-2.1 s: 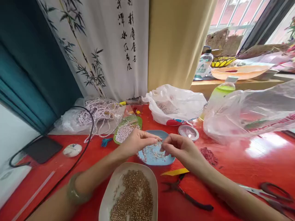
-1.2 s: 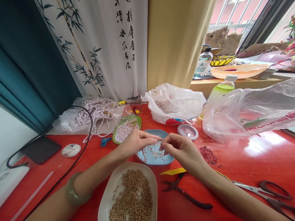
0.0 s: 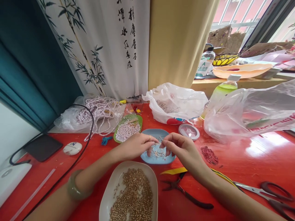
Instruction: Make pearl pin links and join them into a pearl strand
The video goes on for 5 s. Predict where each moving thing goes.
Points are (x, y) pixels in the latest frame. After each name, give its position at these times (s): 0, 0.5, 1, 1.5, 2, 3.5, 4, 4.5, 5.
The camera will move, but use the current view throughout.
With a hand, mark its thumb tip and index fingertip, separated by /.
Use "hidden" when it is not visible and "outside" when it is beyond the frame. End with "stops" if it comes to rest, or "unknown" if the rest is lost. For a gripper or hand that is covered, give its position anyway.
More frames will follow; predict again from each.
pearl link strand: (153, 153) (149, 153) (149, 153) (149, 153) (149, 153) (149, 153) (156, 151) (153, 144) (152, 149)
single pearl bead: hidden hidden hidden (154, 134) (158, 139) (158, 144) (160, 141) hidden hidden
left hand: (158, 143)/(164, 146) (154, 147)/(161, 148) (137, 138)/(140, 138) (156, 137)/(159, 134) (161, 141)/(161, 138) (161, 147)/(163, 147) (156, 155)/(158, 160) (160, 137)/(159, 138) (161, 139)/(159, 139)
right hand: (166, 142)/(167, 147) (171, 138)/(171, 144) (169, 139)/(170, 144) (168, 143)/(168, 148) (168, 147)/(167, 152) (166, 148)/(162, 148) (169, 144)/(166, 145) (167, 151)/(164, 148) (166, 156)/(163, 157)

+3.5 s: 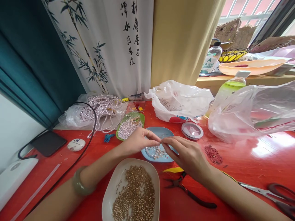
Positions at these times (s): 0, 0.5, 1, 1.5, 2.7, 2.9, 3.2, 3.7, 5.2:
pearl link strand: (152, 152) (158, 149) (156, 142) (154, 147) (139, 154) (139, 154) (139, 154) (140, 153) (148, 152)
left hand: (163, 146)/(165, 145) (158, 153)/(160, 158) (163, 135)/(161, 136) (164, 138)/(162, 137) (163, 140)/(164, 143) (164, 140)/(165, 142) (164, 142)/(166, 142) (164, 143)/(167, 142) (166, 137)/(168, 138)
right hand: (169, 146)/(165, 146) (172, 143)/(169, 144) (170, 150)/(167, 147) (169, 154)/(166, 155) (170, 146)/(172, 145) (168, 148)/(171, 148) stops

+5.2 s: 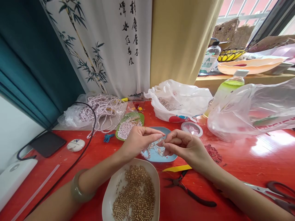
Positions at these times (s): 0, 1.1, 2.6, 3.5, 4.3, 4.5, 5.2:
pearl link strand: (147, 152) (148, 151) (150, 159) (163, 150) (159, 148) (158, 146) (156, 145)
black-handled pliers: (181, 184) (181, 184) (181, 184) (181, 184) (181, 184) (181, 184) (191, 198)
single pearl bead: hidden hidden (166, 140) (167, 146) (164, 142) (163, 140) (162, 138)
left hand: (165, 136)/(167, 137) (165, 137)/(167, 139) (169, 142)/(171, 142) (171, 150)/(171, 150) (167, 143)/(167, 146) (167, 140)/(167, 144) (166, 139)/(166, 141)
right hand: (166, 145)/(170, 146) (166, 145)/(171, 145) (173, 143)/(170, 142) (177, 144)/(172, 147) (184, 168)/(185, 168) (196, 205)/(187, 169) (199, 199)/(187, 176)

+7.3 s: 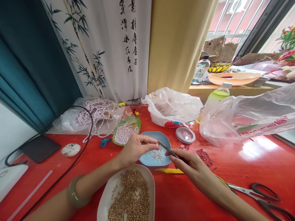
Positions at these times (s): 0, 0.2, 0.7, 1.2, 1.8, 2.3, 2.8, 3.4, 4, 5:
black-handled pliers: (173, 154) (173, 154) (174, 154) (174, 153) (178, 162) (177, 161) (176, 157) (180, 155) stops
left hand: (162, 148)/(163, 147) (163, 148)/(164, 148) (162, 147)/(164, 147) (163, 146)/(164, 153) (163, 146)/(164, 146) (163, 147)/(165, 148) (164, 148)/(165, 153) (162, 142)/(163, 140) (159, 145)/(162, 152) (164, 149)/(166, 143)
right hand: (173, 158)/(165, 157) (174, 158)/(166, 153) (174, 158)/(167, 158) (179, 158)/(174, 147) (182, 157)/(175, 171) (181, 157)/(175, 172) (177, 158)/(186, 174) (182, 160)/(174, 155) (183, 160)/(177, 155) (183, 159)/(177, 150)

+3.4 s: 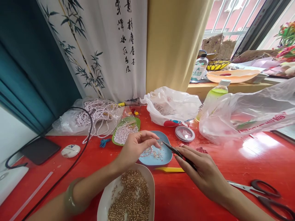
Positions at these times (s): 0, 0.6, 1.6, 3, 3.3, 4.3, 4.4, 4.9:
left hand: (161, 141)/(161, 139) (157, 144)/(161, 151) (163, 147)/(165, 141) (164, 149)/(164, 146) (164, 151)/(164, 147) (165, 151)/(164, 147) (164, 151)/(164, 147) (164, 153)/(164, 149)
right hand: (181, 158)/(173, 153) (182, 159)/(176, 153) (182, 158)/(176, 149) (181, 160)/(177, 154) (181, 161)/(176, 157) (178, 161)/(174, 162) (179, 161)/(174, 161) (181, 161)/(176, 155)

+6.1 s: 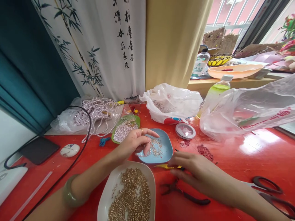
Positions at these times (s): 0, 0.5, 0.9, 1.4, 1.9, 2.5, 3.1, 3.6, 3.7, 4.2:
pearl link strand: (147, 150) (150, 145) (147, 145) (147, 144) (146, 145) (136, 145) (133, 146) (131, 141) (129, 135) (124, 130)
left hand: (154, 140)/(161, 138) (152, 141)/(157, 138) (155, 139)/(155, 140) (152, 137)/(151, 139) (153, 139)/(151, 141) (150, 133)/(149, 136) (149, 132)/(149, 134) (145, 125)/(144, 128) (142, 123)/(141, 126) (128, 129)/(132, 129)
right hand: (176, 171)/(173, 173) (156, 149)/(155, 152) (157, 140)/(154, 144) (158, 136)/(157, 139) (158, 139)/(154, 143) (159, 146)/(155, 149) (165, 138)/(162, 140) (155, 146)/(153, 149) (155, 146)/(155, 149) (160, 141)/(158, 143)

